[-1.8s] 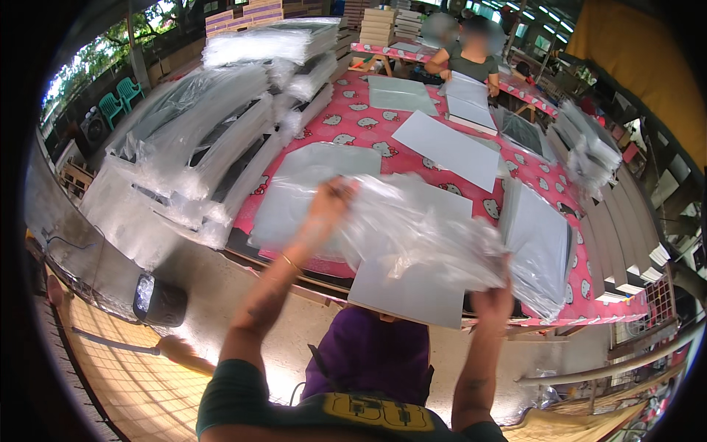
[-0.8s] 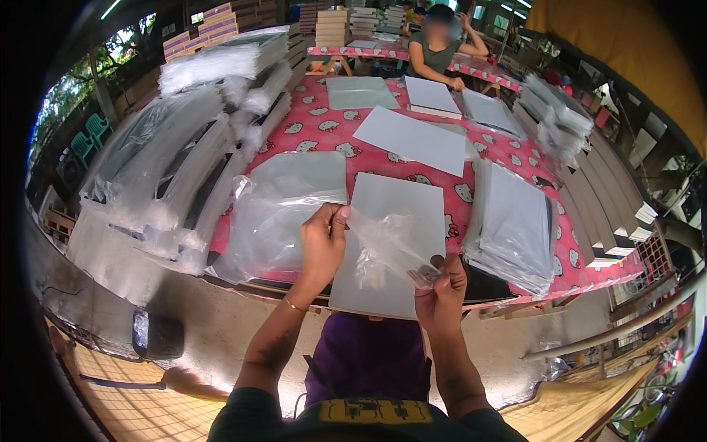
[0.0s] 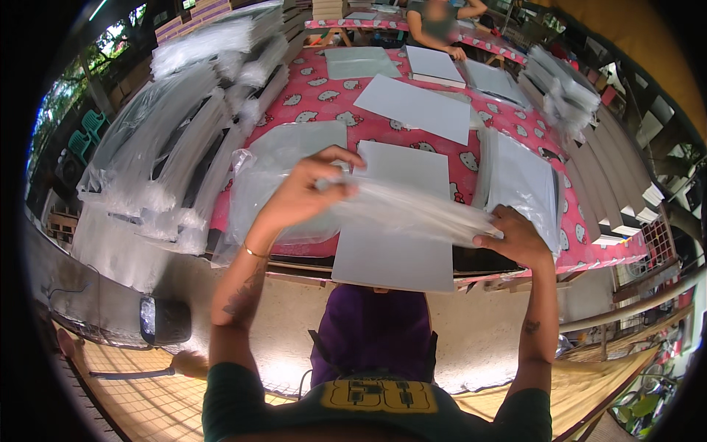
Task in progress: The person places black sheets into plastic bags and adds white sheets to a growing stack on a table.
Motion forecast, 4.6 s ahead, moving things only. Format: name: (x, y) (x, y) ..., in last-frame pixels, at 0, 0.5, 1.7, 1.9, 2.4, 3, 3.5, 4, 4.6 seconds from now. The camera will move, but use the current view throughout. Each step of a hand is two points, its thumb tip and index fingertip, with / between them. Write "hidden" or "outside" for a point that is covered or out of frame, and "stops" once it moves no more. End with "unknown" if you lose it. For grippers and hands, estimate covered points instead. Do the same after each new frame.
clear plastic bag: (414, 212) (440, 258) (434, 289) (453, 192) (419, 152) (557, 128) (545, 121) (565, 175) (516, 193)
black-and-white board sheet: (398, 210) (398, 210) (413, 241) (435, 187) (413, 157) (549, 134) (537, 115) (559, 173) (518, 193)
left hand: (347, 194)/(346, 185) (368, 281)/(370, 284) (314, 282)/(318, 266) (275, 164)/(295, 138) (331, 195)/(331, 186) (465, 145)/(463, 138) (457, 128)/(461, 129) (494, 184)/(495, 182) (275, 210)/(271, 193)
right hand: (479, 235)/(490, 227) (514, 214)/(502, 226) (496, 307)/(494, 287) (547, 207)/(535, 172) (457, 211)/(458, 203) (566, 174)/(564, 170) (566, 104)/(566, 110) (571, 203)/(573, 197) (520, 234)/(523, 224)

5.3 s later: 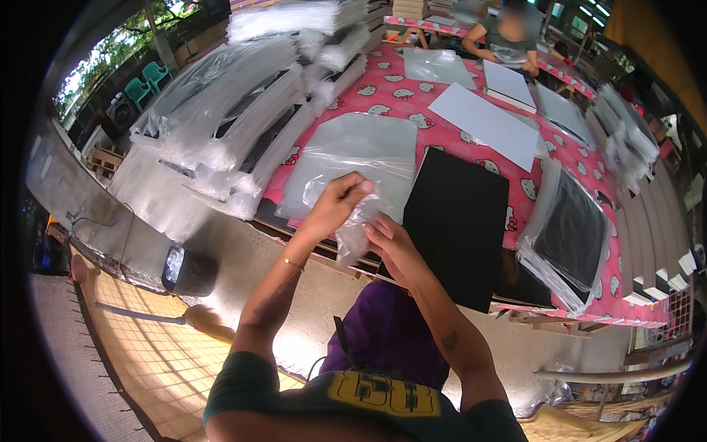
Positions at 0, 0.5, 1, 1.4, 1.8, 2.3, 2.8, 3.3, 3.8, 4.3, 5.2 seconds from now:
clear plastic bag: (356, 215) (433, 192) (444, 232) (461, 218) (477, 217) (501, 182) (462, 269) (435, 284) (438, 301) (430, 308) (474, 156)
black-and-white board sheet: (455, 224) (455, 224) (455, 224) (455, 224) (455, 224) (455, 224) (455, 224) (455, 224) (455, 224) (454, 228) (468, 161)
left hand: (370, 186)/(365, 196) (434, 213)/(428, 199) (397, 219)/(411, 210) (419, 196)/(426, 186) (456, 214)/(453, 209) (444, 148)/(437, 152) (375, 233)/(368, 241) (390, 245)/(390, 252) (372, 280)/(372, 280) (368, 283)/(377, 266) (377, 185)/(378, 170)
right hand: (372, 225)/(366, 215) (451, 218)/(447, 219) (502, 238)/(497, 216) (498, 237)/(506, 230) (511, 223)/(517, 215) (574, 206)/(572, 169) (558, 273)/(529, 279) (482, 327)/(480, 321) (494, 325)/(482, 311) (487, 322)/(492, 306) (515, 224)/(512, 218)

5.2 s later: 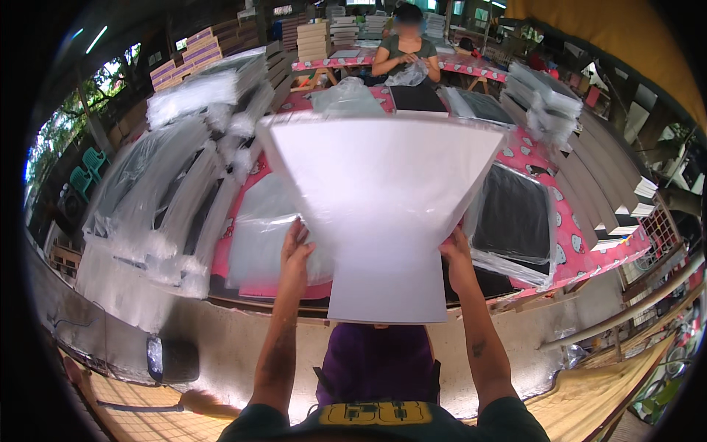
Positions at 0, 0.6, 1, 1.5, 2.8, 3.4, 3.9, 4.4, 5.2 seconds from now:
clear plastic bag: (383, 182) (456, 134) (514, 192) (511, 213) stops
black-and-white board sheet: (383, 188) (459, 134) (514, 192) (512, 213) stops
clear plastic bag: (268, 230) (268, 230) (268, 230) (304, 225) (353, 242) (379, 260) (395, 277) (397, 269) (410, 319)
left hand: (305, 236)/(304, 221) (405, 157)/(404, 162) (318, 245)/(318, 238) (297, 213)/(296, 213) (255, 224)/(251, 230) (361, 257)/(357, 255) (321, 277)/(326, 278) (293, 252)/(314, 241) (340, 340)/(333, 339)
right hand: (447, 231)/(443, 225) (524, 214)/(519, 205) (553, 235)/(555, 237) (392, 265)/(376, 264) (489, 236)/(477, 235) (389, 259)/(386, 262) (432, 295)/(418, 283) (491, 249)/(472, 262) (482, 281)/(474, 290)

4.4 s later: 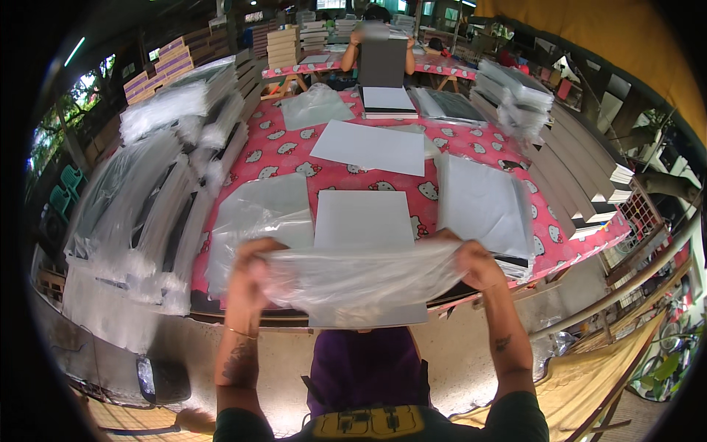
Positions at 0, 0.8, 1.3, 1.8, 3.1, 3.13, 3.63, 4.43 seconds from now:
clear plastic bag: (359, 278) (393, 326) (373, 346) (366, 340) (341, 152) (338, 149) (346, 161) (484, 167)
black-and-white board sheet: (365, 243) (365, 243) (365, 243) (363, 264) (340, 189) (339, 184) (345, 167) (485, 169)
left hand: (264, 266)/(285, 253) (321, 350)/(314, 349) (298, 344)/(309, 349) (303, 338)/(302, 316) (225, 178)/(237, 162) (234, 181)/(244, 167) (295, 220)/(292, 209) (442, 204)/(445, 210)
right hand: (463, 248)/(445, 261) (457, 279)/(450, 289) (442, 325)/(422, 324) (430, 336)/(434, 313) (445, 169)/(435, 157) (436, 171)/(427, 162) (405, 217)/(400, 216) (524, 218)/(528, 216)

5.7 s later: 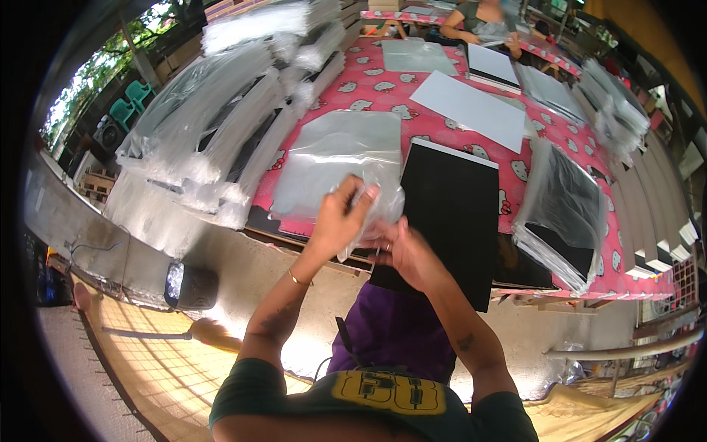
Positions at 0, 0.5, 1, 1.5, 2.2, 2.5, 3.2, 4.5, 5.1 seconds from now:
clear plastic bag: (370, 210) (427, 213) (448, 254) (448, 256) (454, 255) (480, 298) (463, 259) (421, 312) (437, 289)
black-and-white board sheet: (444, 221) (444, 221) (444, 221) (444, 221) (444, 221) (444, 221) (444, 221) (427, 225) (427, 244)
left hand: (367, 186)/(358, 195) (411, 208)/(399, 218) (417, 231)/(410, 228) (368, 247)/(363, 237) (428, 236)/(401, 236) (479, 275)/(458, 277) (449, 220)/(445, 237) (371, 297)/(373, 281) (329, 256)/(353, 237)
right hand: (402, 222)/(378, 230) (451, 218)/(446, 211) (456, 233)/(458, 238) (475, 281)/(465, 260) (548, 222)/(527, 224) (552, 258)/(543, 259) (548, 283)/(540, 260) (489, 323)/(495, 301) (574, 296)/(573, 275)

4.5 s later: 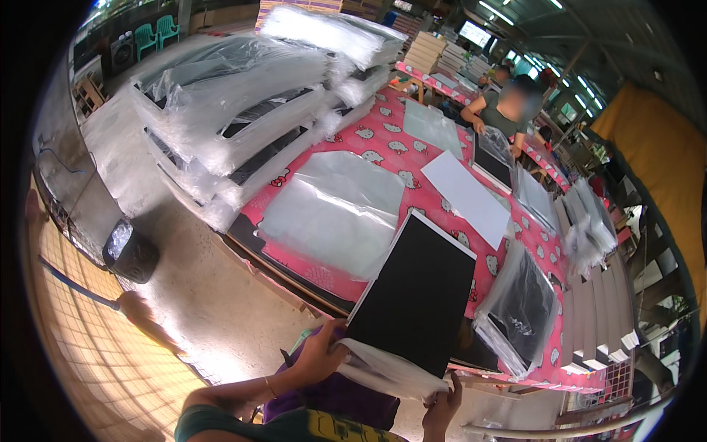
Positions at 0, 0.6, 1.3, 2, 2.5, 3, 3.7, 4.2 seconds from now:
clear plastic bag: (392, 371) (435, 356) (464, 221) (554, 277) (522, 302) stops
black-and-white board sheet: (414, 296) (431, 318) (466, 225) (555, 278) (522, 303) stops
left hand: (344, 346)/(348, 332) (355, 311)/(380, 299) (384, 253)/(384, 250) (524, 292)/(529, 282) (498, 313)/(500, 302) (505, 346)/(516, 332) stops
right hand: (439, 391)/(448, 374) (525, 380)/(526, 363) (472, 303)/(473, 298) (564, 331)/(561, 328) (535, 352)/(544, 347) (519, 371)/(524, 372) (531, 373)/(535, 371) (532, 377)/(537, 377)

